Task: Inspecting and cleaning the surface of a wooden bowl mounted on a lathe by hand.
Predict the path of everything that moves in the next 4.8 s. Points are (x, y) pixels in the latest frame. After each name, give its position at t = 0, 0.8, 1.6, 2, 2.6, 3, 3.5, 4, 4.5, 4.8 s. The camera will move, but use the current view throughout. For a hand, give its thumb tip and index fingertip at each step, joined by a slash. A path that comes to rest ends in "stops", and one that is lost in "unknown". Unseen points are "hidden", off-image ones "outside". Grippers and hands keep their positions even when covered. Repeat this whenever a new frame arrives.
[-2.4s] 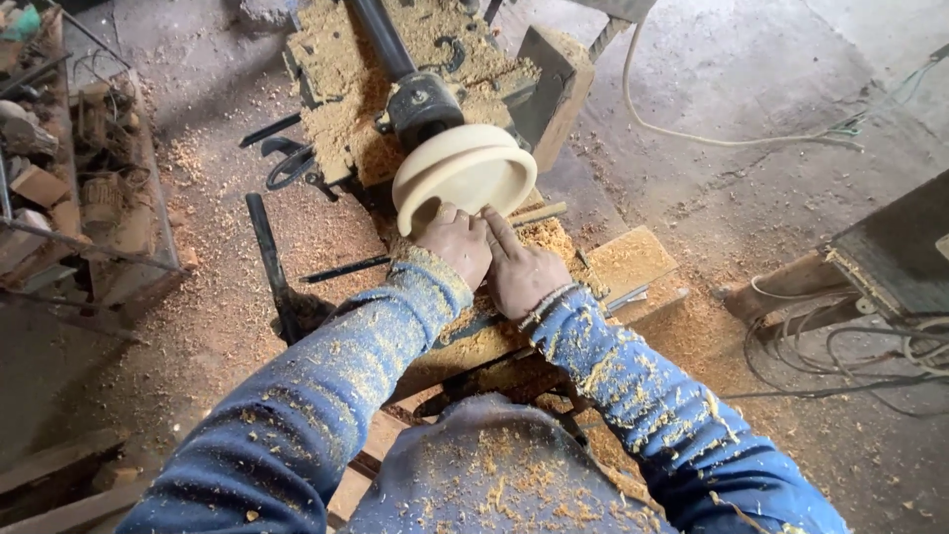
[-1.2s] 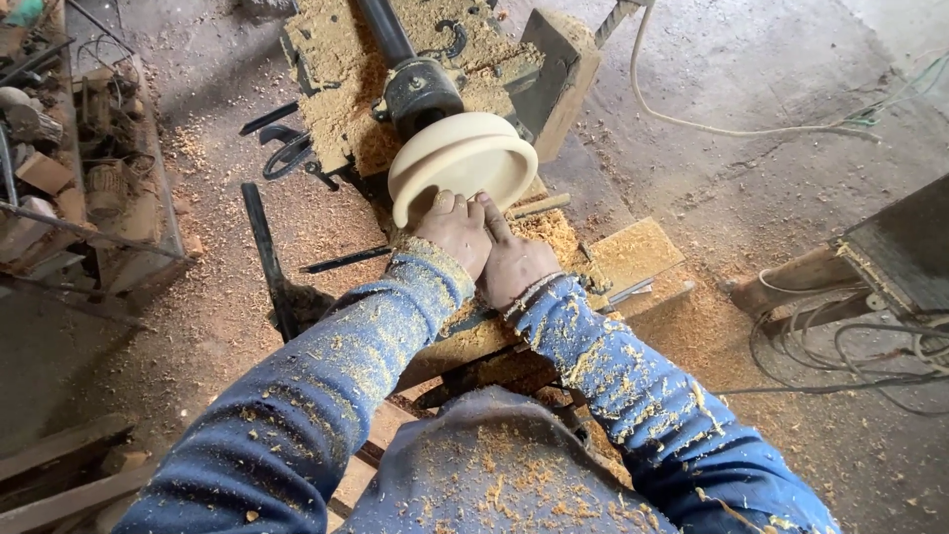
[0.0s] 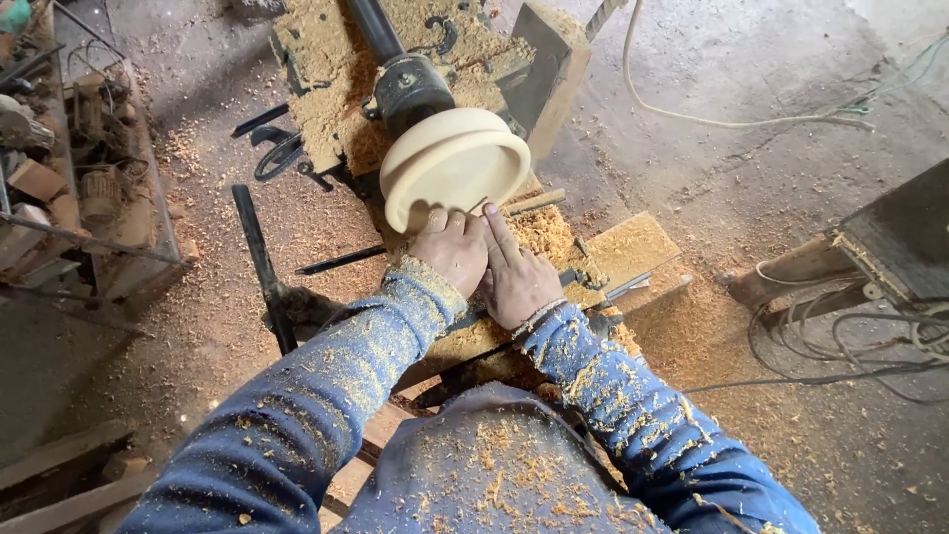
small piece of sandpaper: (479, 208) (467, 199) (473, 200) (476, 201) (485, 207) (465, 198) stops
left hand: (472, 242)/(469, 231) (468, 238)/(461, 227) (466, 232)/(462, 231) (472, 241)/(470, 235) (483, 235)/(479, 224) (467, 222)/(464, 214) (465, 217)/(467, 214) (467, 220)/(466, 221) (466, 227)/(464, 228) (462, 228)/(460, 224)
right hand: (490, 280)/(484, 218) (499, 258)/(474, 198) (493, 253)/(476, 197) (509, 268)/(478, 212) (490, 273)/(488, 216) (490, 261)/(469, 208) (478, 259)/(471, 213) (480, 262)/(469, 211) (483, 253)/(474, 195) (485, 254)/(474, 195)

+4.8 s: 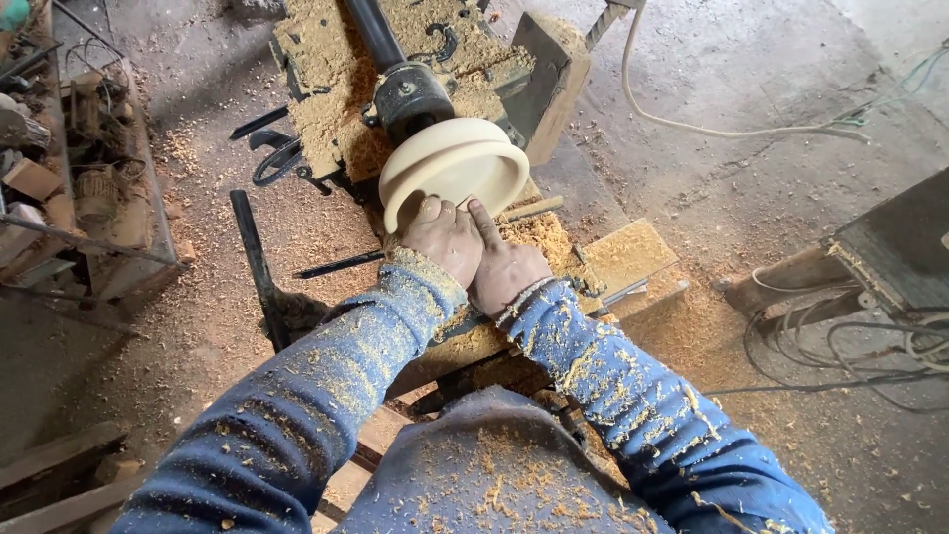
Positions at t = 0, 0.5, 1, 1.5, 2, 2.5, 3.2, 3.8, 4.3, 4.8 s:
small piece of sandpaper: (464, 205) (467, 213) (474, 244) (483, 280) (436, 241) (416, 217) (411, 209) (406, 202) (421, 194) hidden
left hand: (464, 238)/(461, 235) (470, 238)/(466, 238) (465, 262)/(467, 259) (470, 301)/(471, 282) (451, 264)/(452, 260) (432, 257)/(441, 253) (431, 271)/(434, 259) (433, 273)/(431, 250) (437, 260)/(431, 231) (437, 262)/(428, 224)
right hand: (486, 265)/(476, 206) (485, 267)/(477, 232) (478, 285)/(472, 256) (480, 298)/(472, 303) (429, 237)/(443, 248) (416, 219)/(422, 239) (383, 218)/(387, 231) (396, 206)/(394, 225) (414, 193)/(409, 213) (421, 187)/(418, 206)

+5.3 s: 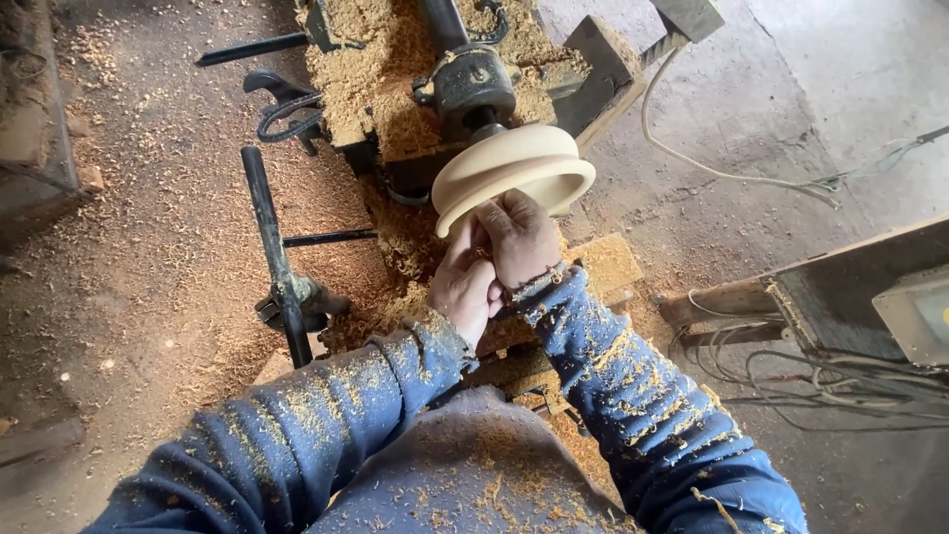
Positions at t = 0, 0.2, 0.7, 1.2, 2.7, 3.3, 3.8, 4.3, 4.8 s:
small piece of sandpaper: hidden hidden (522, 242) (504, 226) (472, 284) (476, 208) (469, 204) (464, 211) (467, 199)
left hand: (506, 276)/(486, 220) (501, 283)/(478, 221) (517, 311)/(508, 258) (531, 274)/(498, 234) (356, 436)/(382, 410) (352, 364)/(380, 360) (357, 340)/(389, 352) (370, 361)/(410, 303) (482, 305)/(469, 282)
right hand: (486, 200)/(479, 222) (468, 206)/(465, 228) (529, 253)/(524, 230) (502, 248)/(508, 222) (454, 290)/(467, 274) (471, 214)/(474, 207) (464, 217)/(474, 202) (454, 214)/(458, 202) (457, 206)/(465, 195)

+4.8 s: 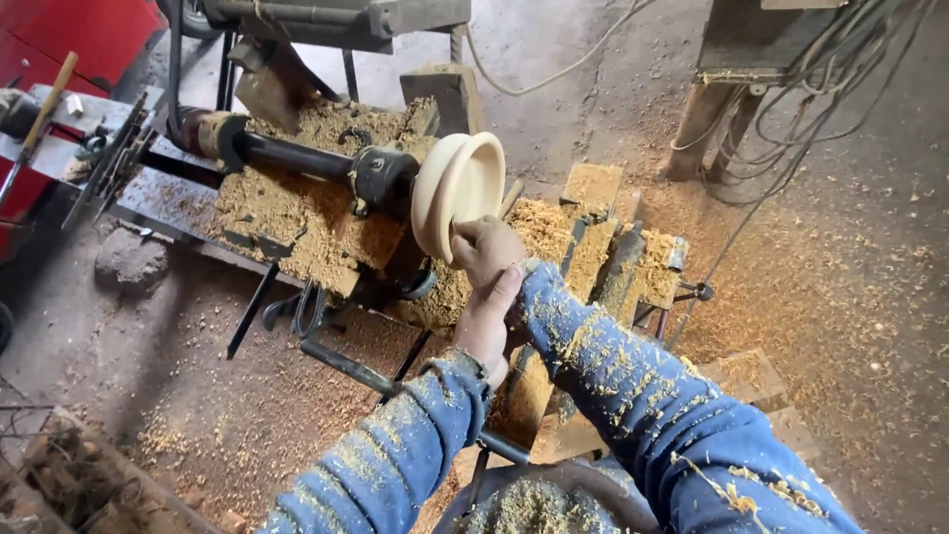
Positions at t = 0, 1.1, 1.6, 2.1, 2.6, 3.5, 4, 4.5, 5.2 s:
small piece of sandpaper: (454, 230) (456, 208) (458, 204) (467, 204) (469, 203) (470, 206) (470, 202) (470, 202) (465, 218)
left hand: (518, 252)/(505, 263) (529, 242)/(502, 239) (533, 230)/(507, 247) (528, 225)/(508, 242) (530, 220)/(511, 236) (522, 220)/(513, 234) (531, 217)/(514, 232) (526, 215)/(512, 232) (551, 270)/(540, 285)
right hand: (453, 239)/(450, 230) (453, 230)/(449, 214) (456, 225)/(454, 208) (466, 220)/(464, 205) (471, 219)/(467, 205) (472, 221)/(467, 213) (471, 216)/(469, 208) (469, 217)/(469, 210) (493, 226)/(469, 219)

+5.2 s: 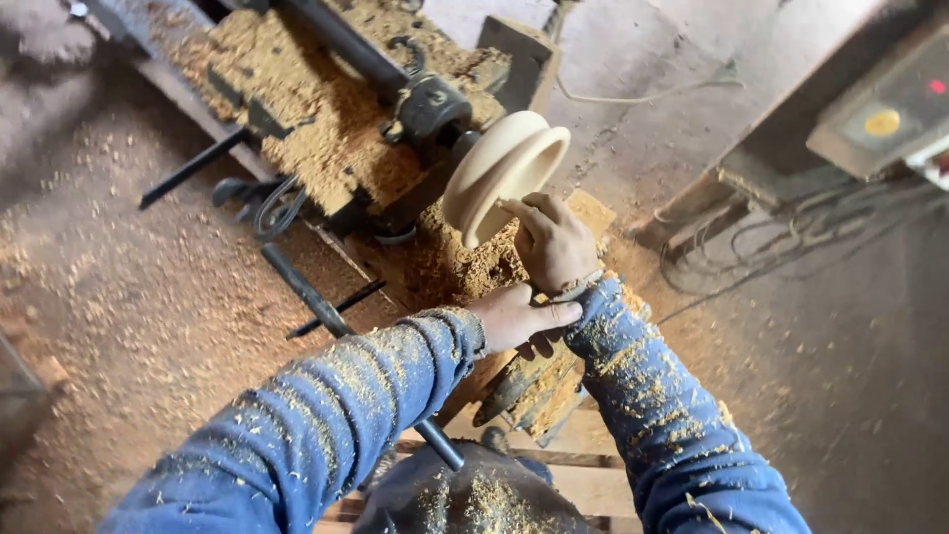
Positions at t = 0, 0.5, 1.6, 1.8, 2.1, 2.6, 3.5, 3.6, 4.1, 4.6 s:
left hand: (585, 306)/(547, 306) (577, 311)/(540, 316) (565, 319)/(533, 310) (567, 321)/(534, 312) (568, 331)/(538, 315) (572, 306)/(535, 308) (565, 287)/(535, 302) (566, 288)/(535, 303) (561, 294)/(534, 309) (560, 371)/(504, 380)
right hand: (525, 226)/(507, 206) (504, 223)/(490, 215) (505, 233)/(494, 226) (502, 233)/(491, 225) (495, 237)/(483, 228) (501, 236)/(490, 226) (495, 227)/(488, 221) (513, 226)/(507, 219) (519, 229)/(512, 220) (511, 289)/(508, 270)

